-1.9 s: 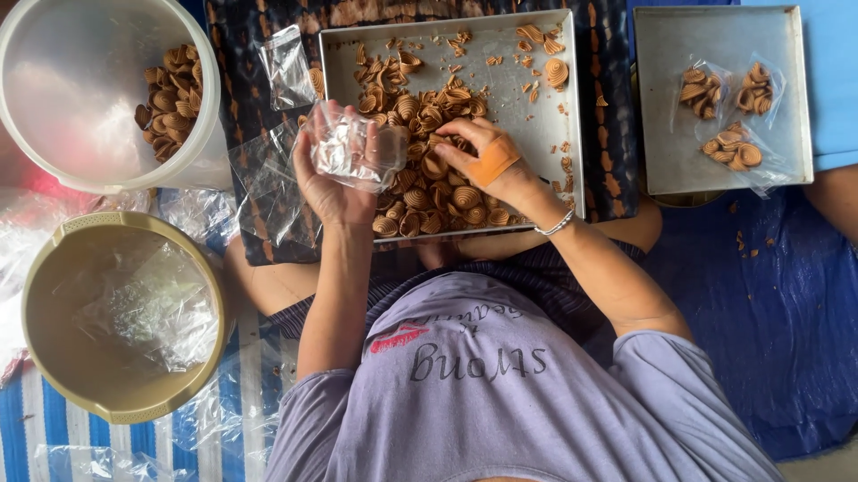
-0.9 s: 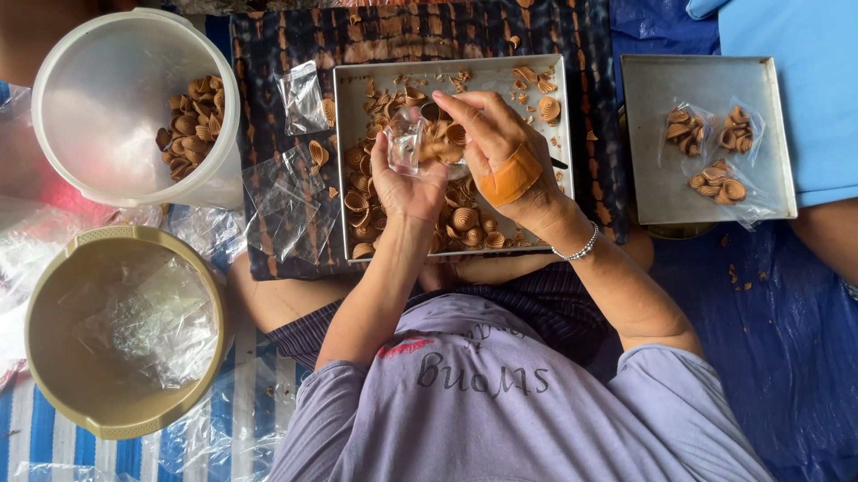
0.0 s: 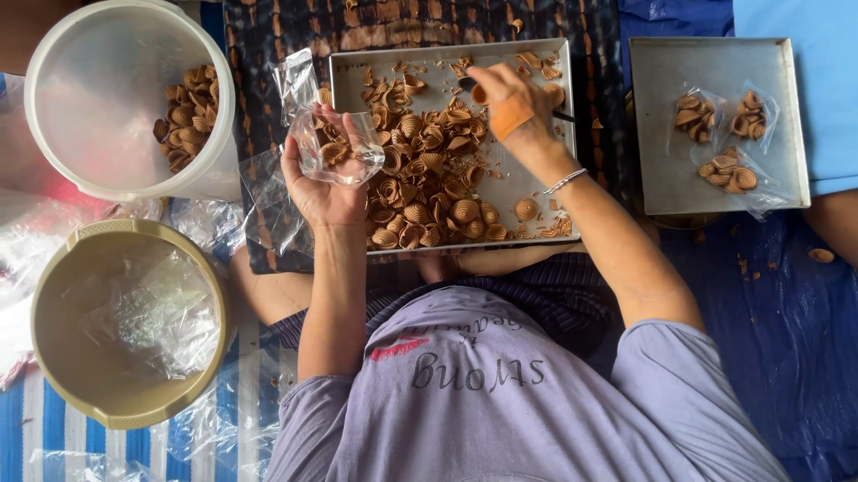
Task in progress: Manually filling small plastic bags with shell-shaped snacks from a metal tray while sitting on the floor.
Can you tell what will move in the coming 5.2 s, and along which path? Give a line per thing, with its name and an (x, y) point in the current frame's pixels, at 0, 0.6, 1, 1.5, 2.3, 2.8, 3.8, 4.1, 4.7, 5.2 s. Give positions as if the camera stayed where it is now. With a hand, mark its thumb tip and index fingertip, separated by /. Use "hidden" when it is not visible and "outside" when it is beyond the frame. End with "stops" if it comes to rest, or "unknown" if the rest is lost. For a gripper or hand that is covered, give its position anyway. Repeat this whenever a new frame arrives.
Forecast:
small clear plastic bag: (337, 147) (343, 153) (351, 153) (393, 128) (404, 127) (387, 127) (384, 134) (400, 126) (404, 125) (411, 123)
black spoon: (516, 100) (483, 160) (502, 159) (500, 129) (529, 135) (482, 100) hidden hidden (453, 154) (427, 297)
left hand: (291, 139)/(313, 100) (294, 146)/(318, 119) (303, 144)/(326, 120) (362, 123)/(378, 106) (370, 124)/(391, 101) (349, 125)/(381, 92) (341, 130)/(365, 109) (360, 122)/(383, 93) (365, 128)/(392, 89) (351, 137)/(396, 91)
right hand: (496, 85)/(471, 67) (394, 182)/(399, 134) (416, 152)/(417, 136) (400, 131)/(413, 101) (412, 141)/(416, 102) (510, 86)/(485, 47) (444, 157)/(446, 140) (419, 133)/(425, 89) (503, 116)/(483, 82) (467, 100)/(453, 93)

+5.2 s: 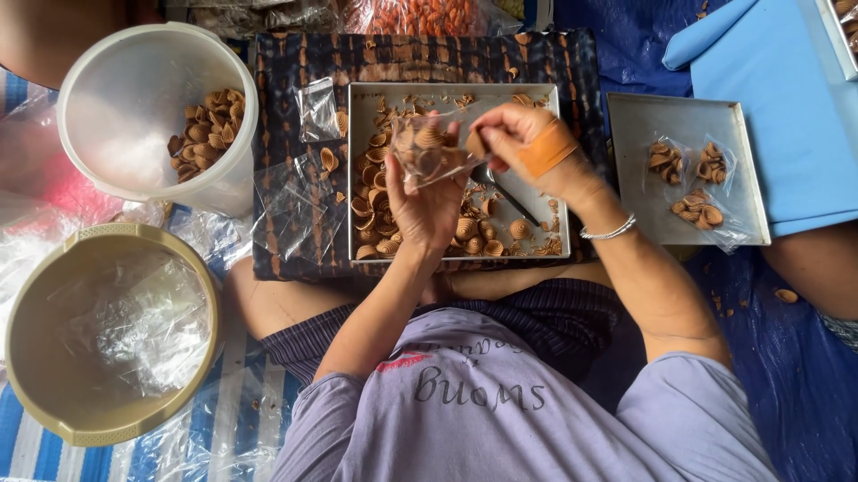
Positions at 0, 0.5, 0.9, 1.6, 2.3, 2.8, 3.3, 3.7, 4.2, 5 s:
small clear plastic bag: (432, 150) (435, 146) (439, 150) (483, 188) (484, 189) (498, 176) (459, 148) (470, 159) (463, 160) (550, 171)
brown shell-shaped snack: hidden hidden hidden hidden hidden hidden hidden hidden (480, 124) (482, 164)
left hand: (380, 156)/(420, 124) (418, 157)/(413, 118) (389, 153)/(414, 113) (394, 150)/(427, 123) (454, 235)/(491, 158) (488, 210)/(492, 155) (446, 177)/(443, 127) (460, 187)/(458, 139) (456, 183)/(450, 133) (452, 180)/(455, 134)
right hand: (486, 128)/(473, 123) (475, 141)/(472, 124) (473, 148)/(470, 140) (501, 159)/(497, 164) (522, 161)/(517, 167) (506, 166)/(495, 143) (519, 145)/(513, 144) (500, 131)/(495, 125) (496, 111)/(494, 112) (571, 156)/(570, 155)

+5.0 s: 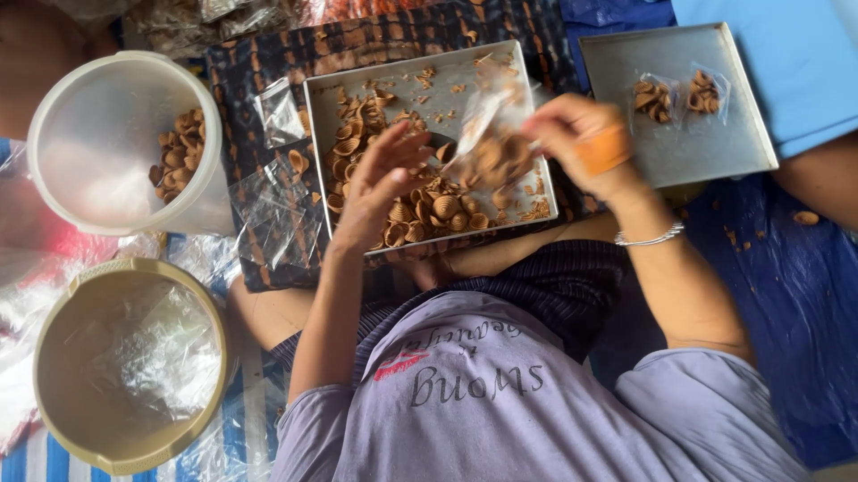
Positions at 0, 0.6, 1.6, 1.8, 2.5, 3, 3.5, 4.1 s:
small clear plastic bag: (491, 150) (727, 130) (692, 138) stops
bunch of empty clear plastic bags: hidden hidden hidden hidden (174, 355) (56, 280) (198, 117) (260, 152)
left hand: (407, 173)/(405, 123) (258, 191)/(243, 159) (249, 206)/(209, 181) (185, 258)/(137, 244) (200, 318)/(197, 326) (71, 320)/(55, 318) (215, 178)/(210, 170) (282, 210)/(267, 182)
right hand: (530, 124)/(529, 123) (755, 136)/(751, 131) (664, 140)/(705, 104) (614, 164)/(646, 132) (604, 196)/(620, 176) (608, 185)/(620, 163) (612, 189)/(623, 168) (596, 185)/(603, 164)

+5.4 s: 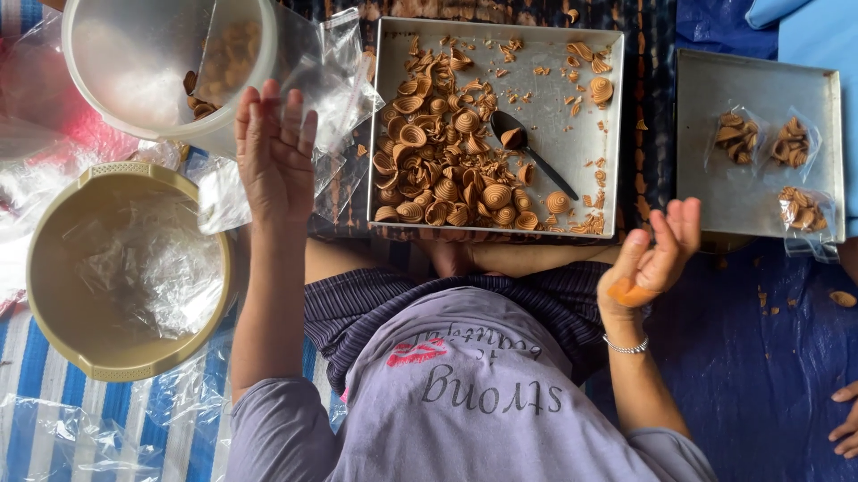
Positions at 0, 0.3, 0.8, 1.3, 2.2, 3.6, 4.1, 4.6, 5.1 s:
black spoon: (530, 153) (530, 153) (530, 153) (530, 153) (530, 153) (530, 153) (551, 142) (540, 199) (548, 200)
small clear plastic bag: (255, 60) (425, 120) (441, 160) (436, 162) (448, 163) (432, 176) (353, 166) (369, 165) (368, 170)
left hand: (252, 117)/(249, 93) (391, 159)/(390, 147) (438, 171)/(446, 155) (431, 166)/(434, 164) (426, 171)/(447, 134) (379, 134)/(408, 112) (286, 143)/(312, 106) (308, 141)/(331, 107) (309, 145)/(329, 114)
right hand: (640, 231)/(652, 211) (476, 199)/(486, 145) (483, 191)/(519, 144) (478, 204)/(489, 179) (455, 260)/(460, 202) (579, 197)/(552, 156) (570, 159)/(559, 143) (559, 212)/(545, 199) (444, 189)/(469, 145)

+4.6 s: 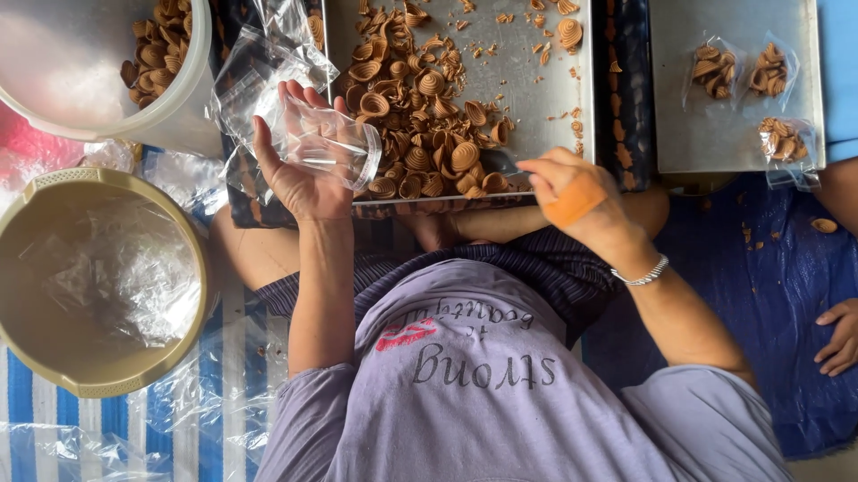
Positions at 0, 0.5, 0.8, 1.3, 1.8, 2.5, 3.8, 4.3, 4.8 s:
black spoon: (517, 165) (525, 164) (534, 152) (576, 135) (559, 146) hidden (491, 55) (501, 92) (526, 116)
small clear plastic bag: (330, 145) (330, 150) (338, 146) (388, 120) (409, 115) (279, 113) (305, 111) (334, 110) (352, 112)
left hand: (257, 124)/(279, 82) (258, 129)/(277, 91) (269, 124)/(287, 87) (333, 101)/(353, 71) (347, 98)/(384, 68) (190, 93)/(220, 53) (233, 87)/(255, 57) (267, 85)/(290, 57) (290, 85)/(318, 60)
right hand: (538, 176)/(522, 164) (415, 163)/(437, 112) (426, 144)/(443, 116) (429, 152)/(438, 110) (463, 137)/(411, 80) (417, 42)/(374, 27) (440, 71)/(393, 53) (433, 177)/(404, 108) (431, 132)/(423, 95)

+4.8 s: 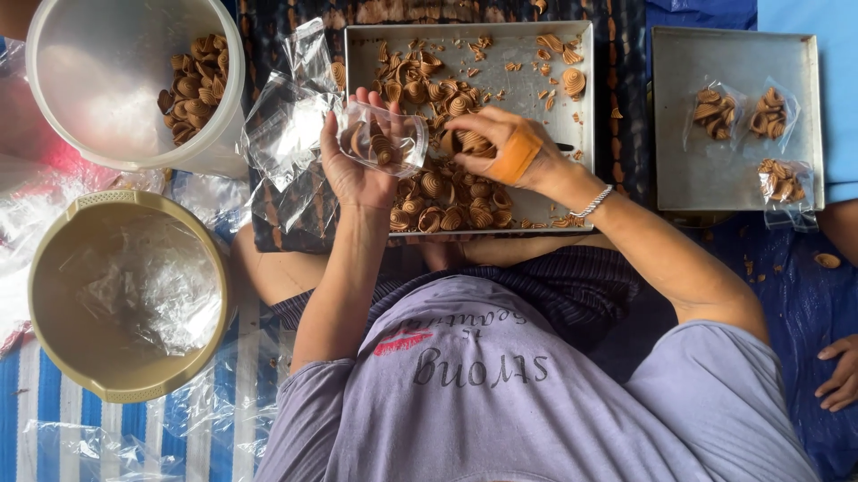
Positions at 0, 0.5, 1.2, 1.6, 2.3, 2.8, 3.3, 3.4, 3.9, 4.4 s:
black spoon: (558, 147) (565, 124) (508, 101) (521, 133) stops
small clear plastic bag: (383, 139) (413, 132) (419, 124) (426, 126) (470, 120) (455, 99) (457, 111) (466, 114) (475, 123) (526, 158)
left hand: (329, 114)/(355, 91) (369, 115)/(401, 93) (377, 123)/(400, 95) (377, 121)/(408, 94) (443, 149)/(437, 93) (435, 130)/(425, 91) (415, 131)/(426, 108) (410, 130)/(426, 111) (478, 171)/(459, 77) (528, 201)/(528, 136)
right hand: (458, 160)/(451, 125) (437, 151)/(421, 108) (527, 96)/(498, 52) (459, 152)/(464, 106) (580, 34)/(548, 14) (493, 119)/(491, 80) (515, 102)/(510, 98) (518, 98)/(508, 102) (519, 106)/(511, 117) (556, 159)/(555, 153)

